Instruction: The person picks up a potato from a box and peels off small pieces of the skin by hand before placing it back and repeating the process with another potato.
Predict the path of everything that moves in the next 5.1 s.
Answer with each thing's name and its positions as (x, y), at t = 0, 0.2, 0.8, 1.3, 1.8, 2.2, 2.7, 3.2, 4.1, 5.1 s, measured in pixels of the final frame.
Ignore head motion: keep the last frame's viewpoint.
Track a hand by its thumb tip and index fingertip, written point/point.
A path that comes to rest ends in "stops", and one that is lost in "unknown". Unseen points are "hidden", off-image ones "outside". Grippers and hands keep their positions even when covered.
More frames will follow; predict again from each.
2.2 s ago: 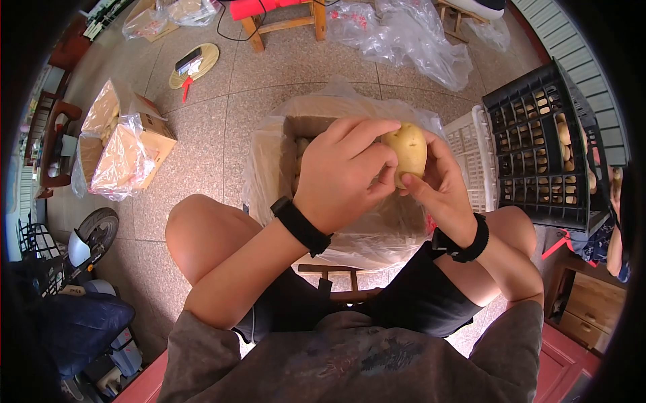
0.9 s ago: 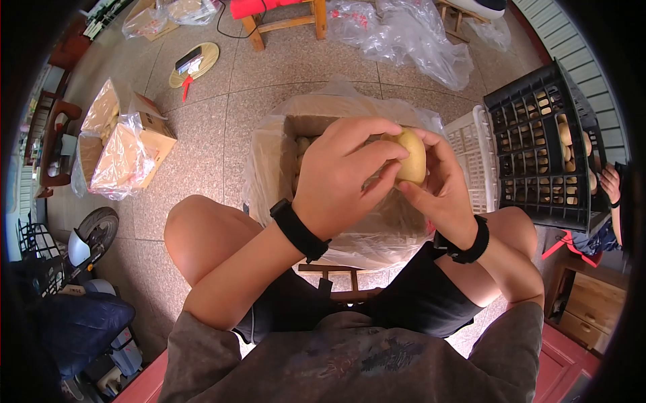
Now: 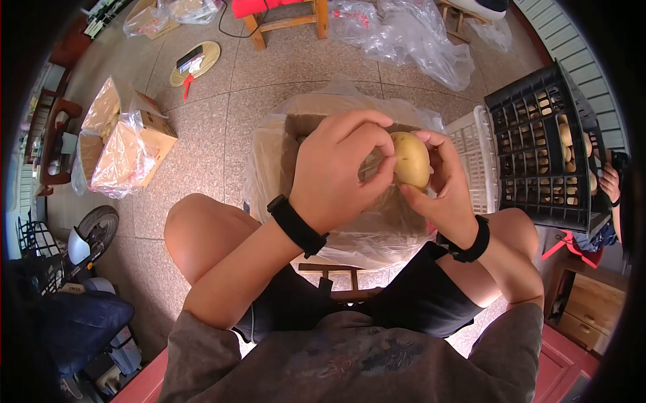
round yellow potato: (409, 160) (409, 163) (409, 160) (399, 147) (400, 148) (397, 151) (396, 153) (408, 163) (353, 170) hidden
left hand: (382, 160)/(383, 151) (387, 159)/(385, 150) (378, 160)/(378, 155) (399, 180)/(393, 115) (394, 170)/(394, 112) (391, 174)/(398, 117) (388, 174)/(397, 119) (396, 177)/(406, 134) (335, 120)/(328, 121) (305, 133)/(301, 117)
right hand: (400, 187)/(414, 134) (398, 191)/(412, 137) (399, 187)/(415, 135) (407, 179)/(421, 130) (413, 176)/(419, 135) (409, 180)/(418, 138) (410, 179)/(419, 136) (396, 175)/(402, 135) (338, 158)/(345, 155) (327, 212)/(325, 207)

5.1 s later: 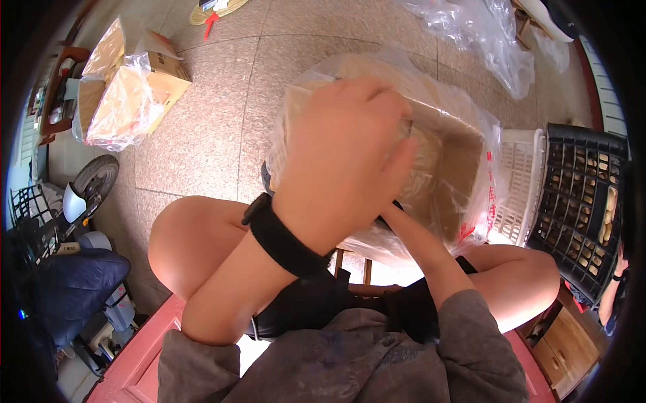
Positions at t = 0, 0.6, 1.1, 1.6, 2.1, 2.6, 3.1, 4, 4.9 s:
left hand: (401, 138)/(401, 113) (394, 125)/(394, 98) (387, 122)/(387, 95) (385, 118)/(389, 93) (383, 123)/(387, 97) (392, 125)/(394, 101) (458, 201)/(429, 202) (461, 189)/(493, 152) (460, 205)/(491, 165)
right hand: (353, 187)/(352, 182) (353, 178)/(359, 156) (364, 145)/(367, 140) (350, 139)/(367, 134) (355, 145)/(368, 140) (366, 148)/(374, 138) (394, 157)/(398, 148) (577, 257)/(542, 199) (588, 296)/(619, 246)

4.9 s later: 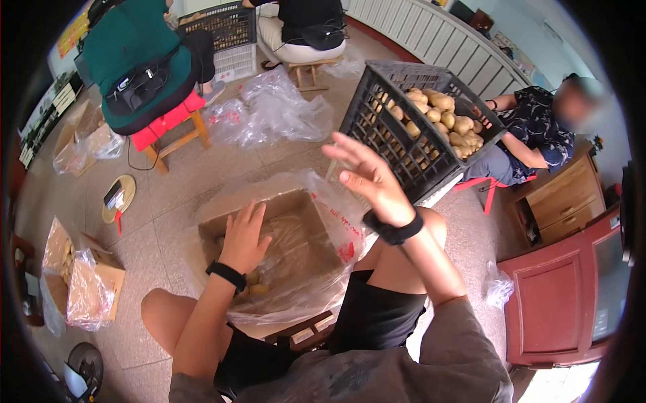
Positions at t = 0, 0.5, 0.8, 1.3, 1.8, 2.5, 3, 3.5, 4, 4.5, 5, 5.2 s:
large elongated potato with scuffed skin: hidden hidden hidden hidden hidden (295, 239) (311, 248) (278, 222) (281, 212) (303, 197) (281, 212) (283, 220)
small oval potato: hidden hidden hidden hidden (452, 107) (248, 225) (255, 238) (329, 171) (306, 237) (334, 222) (314, 248) (310, 255)
left hand: (267, 238)/(262, 205) (266, 241)/(262, 209) (264, 244)/(261, 212) (271, 245)/(268, 213) (268, 247)/(266, 217) (273, 233)/(313, 217) (301, 239)/(300, 218) (264, 209)/(285, 210) (255, 203)/(279, 204) (257, 214)/(261, 222) (280, 231)/(263, 195) (280, 237)/(268, 200)
right hand: (339, 180)/(336, 133) (443, 128)/(441, 100) (433, 143)/(434, 130) (429, 131)/(435, 126) (447, 124)/(446, 94) (297, 274)/(272, 237) (267, 246)/(269, 219) (330, 141)/(315, 159) (287, 209)/(278, 201) (328, 173)/(299, 200) (300, 224)/(286, 196) (290, 243)/(280, 212)

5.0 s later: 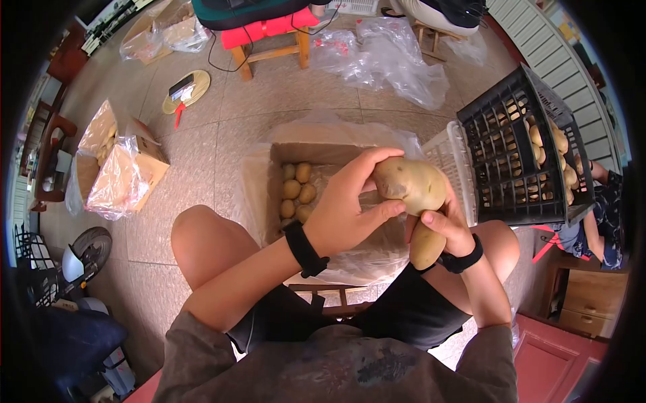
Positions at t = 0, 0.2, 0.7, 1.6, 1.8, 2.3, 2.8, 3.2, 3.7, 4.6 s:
large elongated potato with scuffed skin: (410, 184) (406, 195) (401, 197) (399, 193) (405, 186) (407, 187) (409, 187) (413, 184) (416, 183) (420, 176)
small oval potato: (427, 243) (415, 247) (409, 249) (411, 252) (411, 246) (403, 244) (403, 234) hidden hidden (419, 226)
left hand: (404, 209)/(397, 153) (400, 216)/(404, 164) (396, 210)/(404, 167) (383, 177)/(389, 154) (376, 177)/(373, 165) (373, 182)/(373, 174) (376, 187)/(377, 179) (385, 185)/(381, 180) (384, 188)/(384, 182) (377, 180)/(372, 177)
right hand: (429, 212)/(414, 164) (402, 224)/(399, 179) (412, 217)/(389, 188) (414, 204)/(386, 200) (419, 199)/(390, 196) (408, 205)/(398, 184) (393, 211)/(409, 180) (398, 204)/(425, 173) (401, 201)/(428, 169) (409, 197)/(424, 171)

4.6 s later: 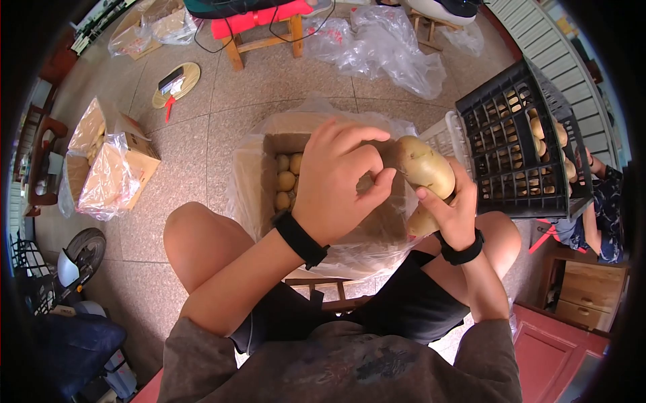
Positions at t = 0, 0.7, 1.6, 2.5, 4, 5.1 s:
large elongated potato with scuffed skin: (424, 168) (412, 174) (403, 182) (397, 182) (395, 188) (401, 186)
small oval potato: (423, 221) (417, 231) (415, 237) (403, 240) stops
left hand: (381, 174)/(375, 170) (388, 179)/(389, 141) (382, 186)/(383, 155) (376, 184)/(380, 153) (373, 175)/(380, 154) (376, 175)/(374, 169)
right hand: (413, 191)/(428, 163) (412, 191)/(406, 170) (399, 199)/(398, 187) (384, 205)/(389, 183) (383, 211)/(384, 185) (391, 209)/(390, 184)

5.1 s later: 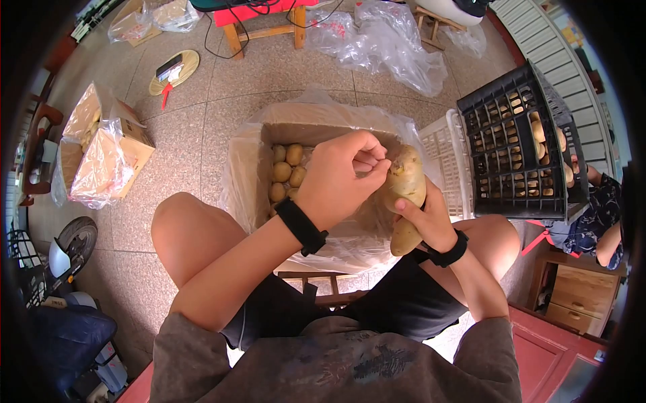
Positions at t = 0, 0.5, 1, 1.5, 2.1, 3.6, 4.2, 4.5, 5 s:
large elongated potato with scuffed skin: (404, 179) (402, 182) (411, 174) (407, 178) (400, 183) (410, 182) (419, 173) stops
small oval potato: (406, 235) (410, 236) (421, 224) (418, 227) (411, 229) (417, 232) (426, 230) (420, 232) (435, 228)
left hand: (380, 166)/(378, 161) (383, 173)/(395, 146) (383, 174)/(401, 146) (381, 179)/(391, 154) (373, 178)/(384, 160) (375, 171)/(377, 167) (376, 175)/(381, 169) (389, 177)/(391, 149) (393, 188)/(393, 162)
right hand: (393, 202)/(393, 177) (394, 205)/(392, 183) (420, 180)/(407, 172) (419, 176)/(407, 173) (412, 173)/(396, 179) (433, 175)/(401, 177) (453, 168)/(408, 179) (449, 168)/(404, 182) (455, 167)/(412, 175)

